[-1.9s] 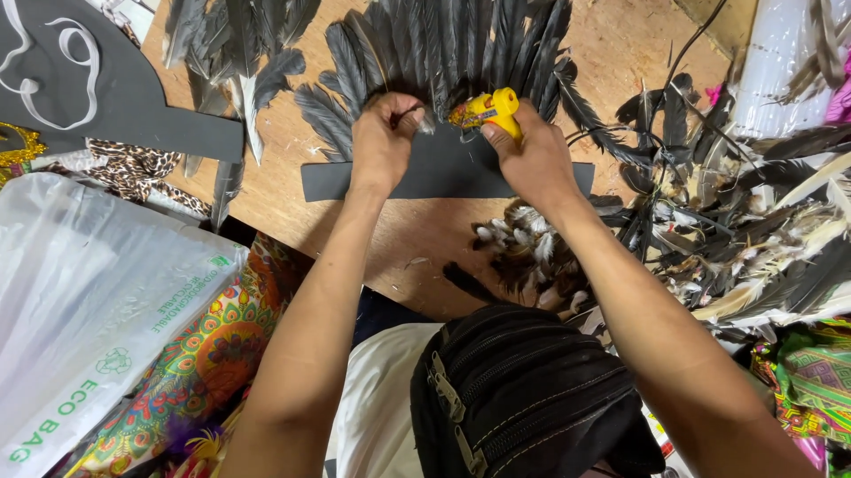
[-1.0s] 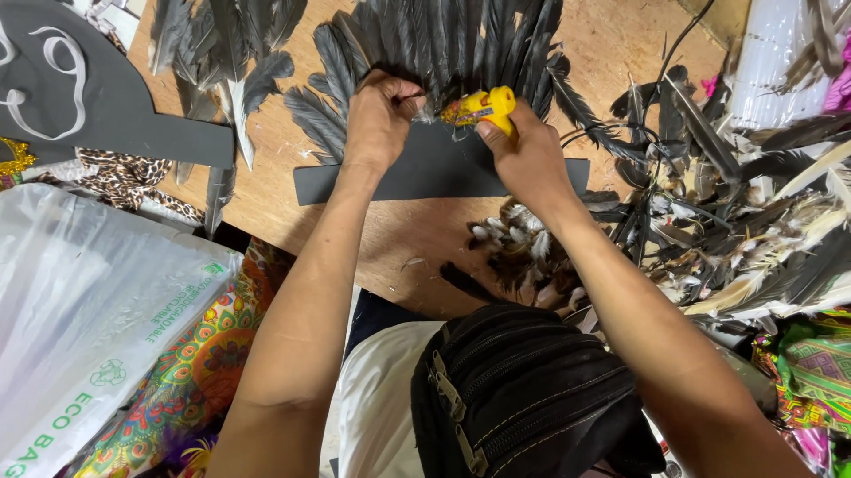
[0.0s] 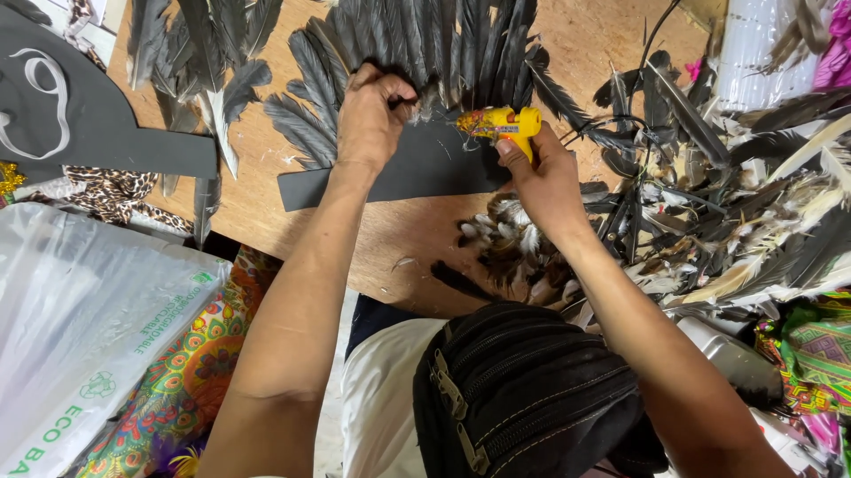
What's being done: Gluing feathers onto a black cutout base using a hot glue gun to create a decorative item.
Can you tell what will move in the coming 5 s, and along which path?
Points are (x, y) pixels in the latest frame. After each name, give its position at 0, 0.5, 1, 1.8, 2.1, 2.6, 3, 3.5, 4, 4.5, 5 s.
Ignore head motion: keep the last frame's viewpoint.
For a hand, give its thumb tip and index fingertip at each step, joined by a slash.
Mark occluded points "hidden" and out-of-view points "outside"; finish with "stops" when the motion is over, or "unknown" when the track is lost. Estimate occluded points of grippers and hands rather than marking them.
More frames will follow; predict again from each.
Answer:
yellow hot glue gun: (505, 125) (532, 124) (623, 119) (633, 171) (586, 148) (557, 141) (545, 135) (528, 104) (540, 105) (539, 103) (530, 110)
small brown and white feather: hidden hidden hidden hidden (494, 215) (495, 209) (494, 203) (417, 107) (412, 92) (404, 86) (368, 79)
left hand: (411, 94)/(402, 95) (407, 108)/(398, 83) (432, 159)/(445, 184) (520, 239)/(513, 232) (493, 214)/(489, 211) (501, 219)/(473, 205) (496, 199)/(493, 194) (407, 128)/(404, 116) (432, 101)/(421, 79) (424, 96)/(406, 71) (389, 81)/(373, 64)
right hand: (503, 145)/(504, 125) (526, 144)/(527, 117) (617, 135)/(609, 133) (635, 182)/(621, 179) (590, 156)/(574, 152) (563, 153)/(545, 147) (549, 148)/(534, 145) (527, 113)/(518, 112) (539, 112)/(529, 118) (538, 111)/(529, 117) (526, 119)/(518, 119)

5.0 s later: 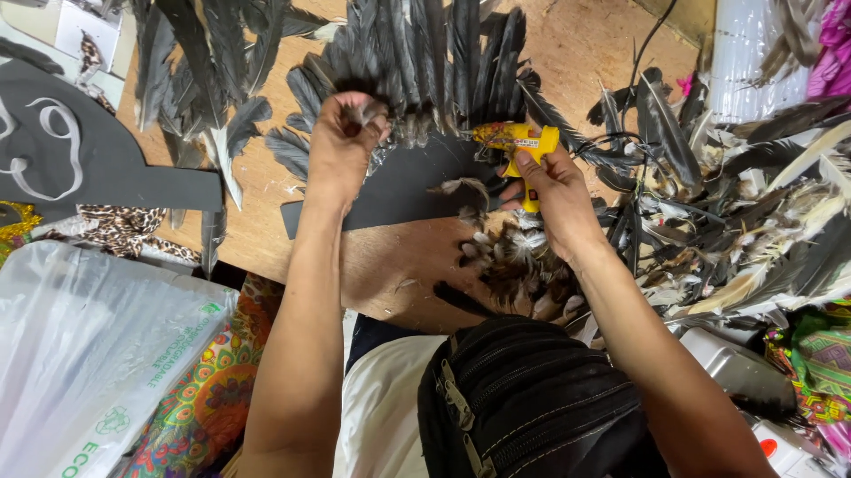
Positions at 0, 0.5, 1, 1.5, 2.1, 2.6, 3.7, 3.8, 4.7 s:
yellow hot glue gun: (524, 141) (501, 138) (505, 158) (524, 157) (510, 163) (445, 142) (447, 126) (448, 128) (473, 125)
small brown and white feather: (366, 116) (413, 172) (452, 216) (459, 212) (383, 165) (382, 142) (386, 134) (386, 135) (400, 132)
left hand: (386, 116)/(370, 101) (427, 179)/(421, 169) (463, 215)/(459, 199) (447, 215)/(440, 196) (379, 163)/(376, 161) (381, 134)/(378, 132) (386, 131)/(384, 126) (384, 132)/(384, 129) (395, 133)/(392, 125)
right hand: (520, 150)/(513, 148) (504, 149)/(483, 146) (509, 166)/(489, 177) (531, 164)/(512, 175) (510, 181)/(512, 167) (435, 160)/(455, 140) (442, 143)/(447, 127) (443, 147)/(451, 125) (472, 144)/(470, 128)

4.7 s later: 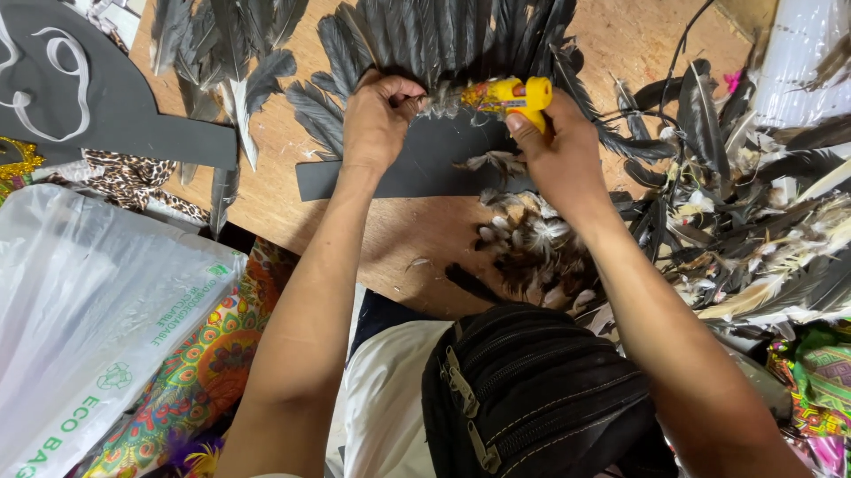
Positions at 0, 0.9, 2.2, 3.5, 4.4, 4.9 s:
yellow hot glue gun: (516, 97) (545, 112) (624, 150) (649, 191) (680, 192) (670, 182)
left hand: (424, 101)/(423, 92) (426, 91)/(404, 76) (482, 225)/(467, 224) (538, 208)/(540, 215) (544, 242)/(532, 220) (417, 155)/(409, 160)
right hand: (512, 118)/(511, 101) (540, 134)/(541, 113) (626, 161)/(613, 158) (661, 206)/(623, 195) (686, 205)/(665, 201) (672, 198)/(662, 187)

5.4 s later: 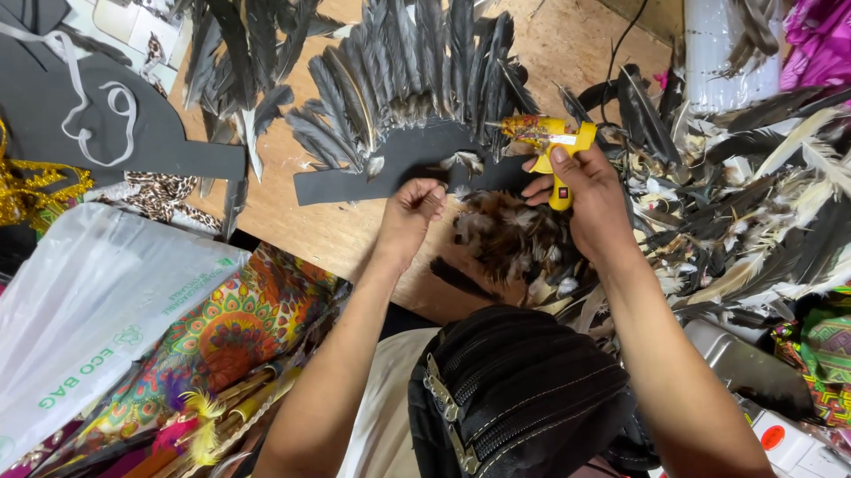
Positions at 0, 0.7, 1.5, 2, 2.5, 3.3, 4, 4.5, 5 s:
yellow hot glue gun: (556, 138) (553, 164) (508, 131) (516, 130) (540, 119) (507, 126) (462, 94) stops
small grey-tipped brown feather: (375, 166) (374, 164) (433, 182) (465, 186) (433, 174) (422, 165) (385, 118) (401, 102) (413, 107)
left hand: (441, 188)/(441, 187) (365, 169)/(356, 170) (424, 192)/(417, 192) (465, 195)/(454, 188) (438, 180)/(429, 174) (428, 160)/(426, 169) (390, 119)/(395, 115) (404, 101)/(404, 102) (416, 103)/(412, 101)
right hand: (557, 147)/(545, 143) (554, 173)/(546, 172) (509, 140)/(494, 142) (524, 143)/(498, 148) (556, 133)/(523, 142) (509, 135)/(502, 136) (458, 108)/(459, 99) (468, 119)/(470, 108) (459, 111)/(474, 103)

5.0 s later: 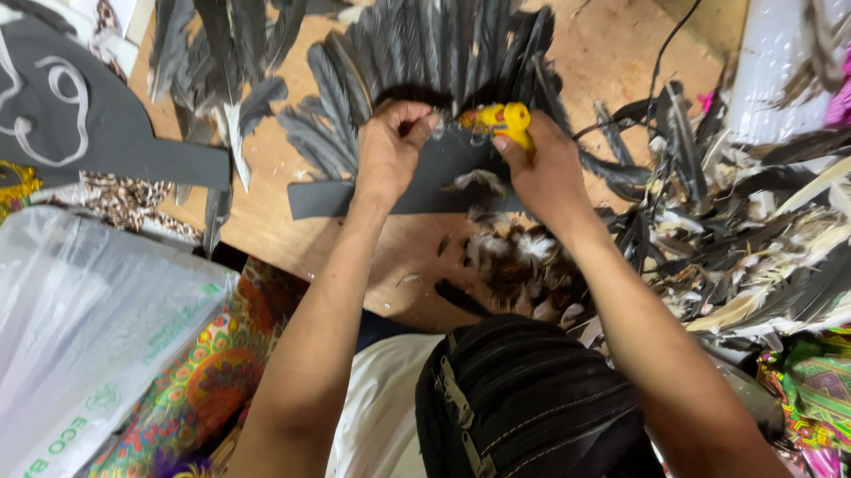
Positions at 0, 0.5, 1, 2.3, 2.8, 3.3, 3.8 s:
yellow hot glue gun: (503, 121) (565, 147) (558, 154) (540, 165) (544, 164) (535, 172) (550, 169)
small grey-tipped brown feather: (436, 123) (454, 120) (439, 163) stops
left hand: (437, 115)/(432, 111) (451, 121)/(452, 115) (438, 162)/(438, 153) (563, 209)/(570, 195) (566, 208)/(573, 195) (558, 213)/(561, 205) (567, 215)/(572, 201)
right hand: (493, 141)/(509, 127) (560, 159)/(567, 147) (559, 169)/(566, 159) (803, 64)/(818, 56) (839, 194)/outside (803, 75)/(783, 88) (768, 84)/(758, 100)

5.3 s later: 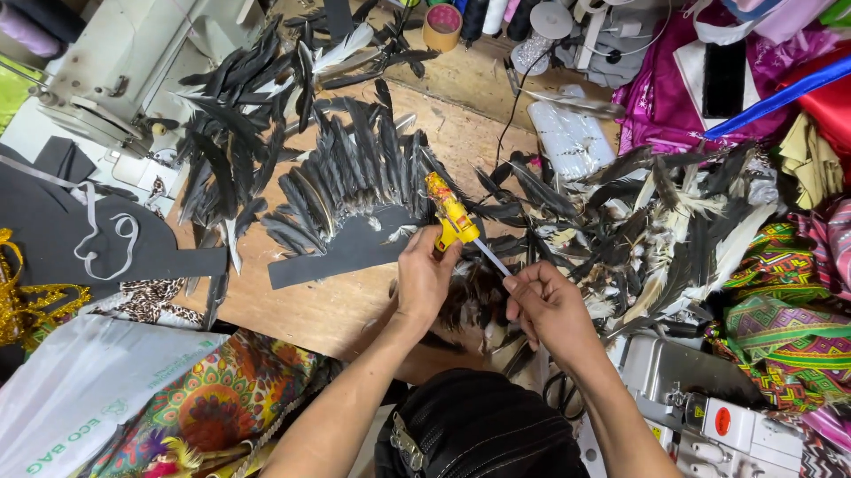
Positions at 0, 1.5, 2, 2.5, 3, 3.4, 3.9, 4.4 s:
yellow hot glue gun: (452, 215) (471, 196) (494, 205) (486, 193) (445, 185) (454, 181) (458, 193) (466, 177)
translucent glue stick: (495, 260) (509, 268) (574, 242) (569, 216) (522, 205) (530, 199) (529, 196) (534, 193)
small grey-tipped brown feather: (374, 223) (374, 223) (374, 223) (379, 235) (418, 219) (430, 221) (438, 230) (434, 235)
left hand: (457, 241)/(449, 233) (473, 225)/(460, 214) (413, 236)/(414, 238) (386, 238)/(382, 241) (419, 226)/(416, 221) (401, 213)/(420, 222) (437, 225)/(443, 237) (424, 237)/(432, 234)
right hand: (510, 279)/(510, 290) (498, 229)/(479, 236) (489, 224)/(488, 221) (478, 208)/(483, 211) (425, 214)/(434, 198) (436, 211)/(443, 199) (440, 229)/(441, 216) (458, 188)/(450, 193)

